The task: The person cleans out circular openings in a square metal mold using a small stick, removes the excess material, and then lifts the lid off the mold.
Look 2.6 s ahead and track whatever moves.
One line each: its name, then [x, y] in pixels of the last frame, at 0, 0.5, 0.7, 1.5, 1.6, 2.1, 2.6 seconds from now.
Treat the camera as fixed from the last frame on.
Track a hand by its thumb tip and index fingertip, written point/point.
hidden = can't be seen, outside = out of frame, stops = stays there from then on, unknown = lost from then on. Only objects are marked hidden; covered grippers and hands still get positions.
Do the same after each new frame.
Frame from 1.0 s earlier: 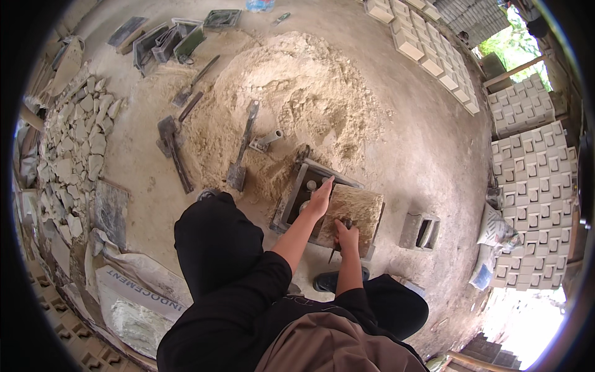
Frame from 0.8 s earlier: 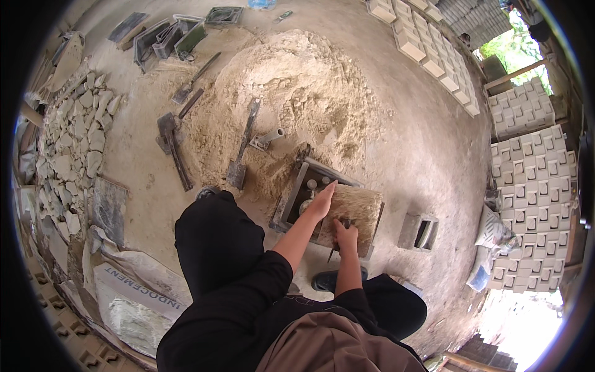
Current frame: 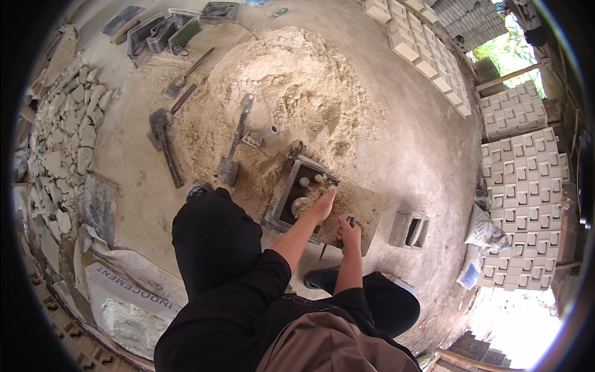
flat square lid plate with handle: [352, 217] [365, 218] [364, 218] [358, 184] [360, 181] [374, 199] [347, 198]
left hand: [332, 189]/[334, 190] [332, 204]/[326, 192] [325, 209]/[319, 192] [327, 217]/[323, 205] [323, 213]/[319, 199] [311, 209]/[299, 197] [291, 189]/[290, 186]
right hand: [340, 217]/[344, 224] [346, 222]/[350, 226] [345, 221]/[347, 226] [349, 204]/[356, 203] [352, 201]/[359, 200] [366, 198]/[366, 206] [345, 200]/[343, 205]

